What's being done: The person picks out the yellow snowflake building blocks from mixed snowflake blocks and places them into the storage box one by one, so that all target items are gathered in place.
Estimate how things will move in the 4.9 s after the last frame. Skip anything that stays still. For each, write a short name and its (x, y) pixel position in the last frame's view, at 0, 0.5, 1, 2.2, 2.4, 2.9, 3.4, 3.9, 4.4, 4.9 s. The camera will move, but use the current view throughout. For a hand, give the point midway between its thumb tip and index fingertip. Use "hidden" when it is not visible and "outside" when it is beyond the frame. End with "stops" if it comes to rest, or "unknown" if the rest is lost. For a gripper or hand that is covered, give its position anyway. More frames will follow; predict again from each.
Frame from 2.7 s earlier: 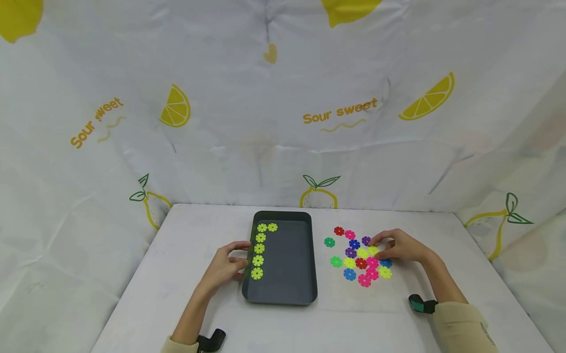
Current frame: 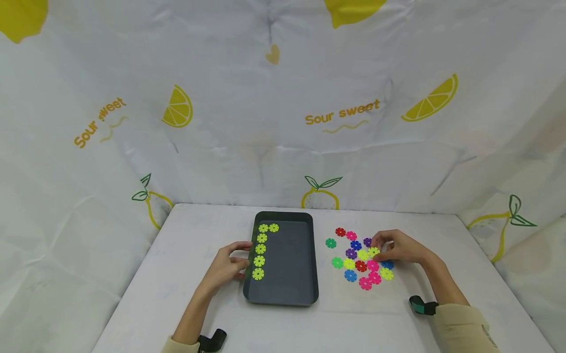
yellow snowflake block: (374, 252) (367, 241) (343, 229) (283, 218) (277, 223) (272, 230) (273, 233) (273, 236) stops
right hand: (379, 255) (374, 244) (350, 232) (290, 221) (284, 224) (278, 231) (279, 234) (279, 237) (279, 238) (281, 234)

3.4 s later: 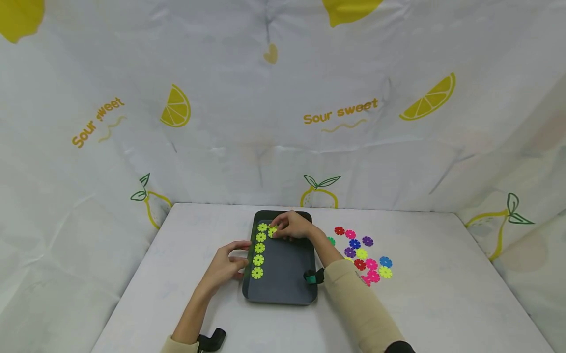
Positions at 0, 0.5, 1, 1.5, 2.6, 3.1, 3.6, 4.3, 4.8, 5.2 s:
right hand: (278, 233) (278, 236) (278, 238) (281, 233) (331, 222) (356, 240) (367, 253) stops

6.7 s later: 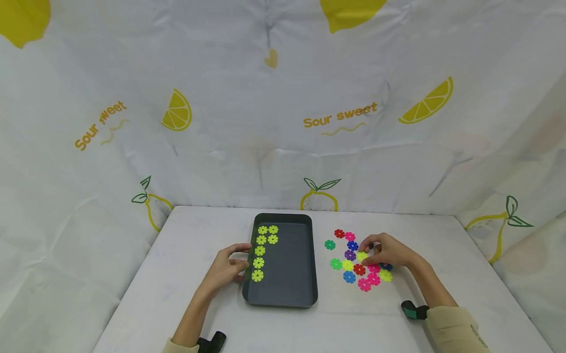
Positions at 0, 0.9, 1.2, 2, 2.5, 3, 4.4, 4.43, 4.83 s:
yellow snowflake block: (363, 257) (362, 255) (357, 250) (326, 235) (306, 230) (286, 230) (273, 246) stops
right hand: (368, 259) (369, 257) (362, 251) (332, 238) (312, 232) (292, 232) (279, 248) stops

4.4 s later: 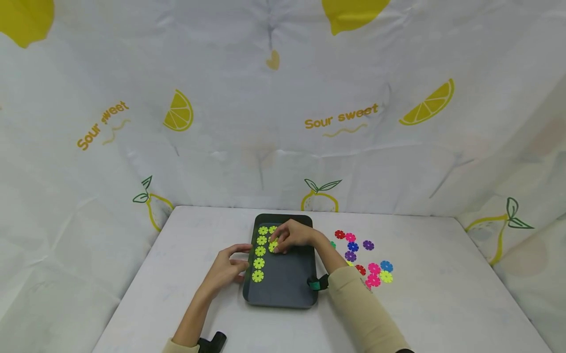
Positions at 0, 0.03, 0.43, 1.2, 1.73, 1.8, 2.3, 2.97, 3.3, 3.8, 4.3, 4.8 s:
right hand: (280, 248) (280, 248) (279, 250) (283, 249) (288, 243) (291, 241) (323, 236) (353, 256) (354, 265) stops

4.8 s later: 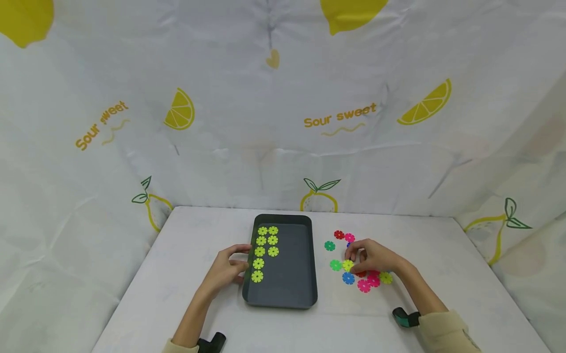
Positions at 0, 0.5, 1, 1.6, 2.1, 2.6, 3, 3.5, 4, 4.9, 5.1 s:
yellow snowflake block: (348, 265) (349, 264) (340, 253) (324, 243) (306, 237) (286, 234) (274, 240) (269, 246) (270, 250) (269, 257) (270, 259)
right hand: (356, 268) (357, 264) (346, 252) (329, 246) (311, 241) (291, 238) (279, 244) (274, 250) (274, 253) (275, 261) (275, 262)

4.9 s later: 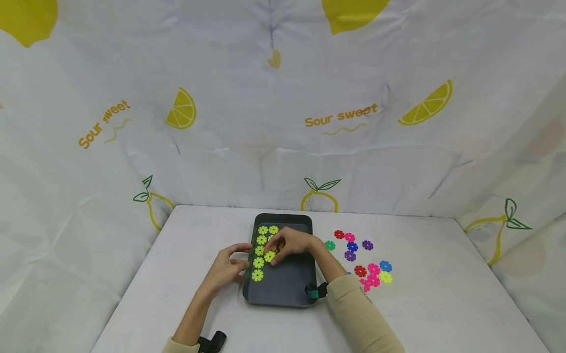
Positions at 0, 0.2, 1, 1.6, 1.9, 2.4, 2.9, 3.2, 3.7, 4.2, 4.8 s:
right hand: (275, 260) (275, 261) (275, 262) (280, 252) (287, 247) (310, 239) (338, 242) (354, 247) (378, 260) (389, 275) (392, 280)

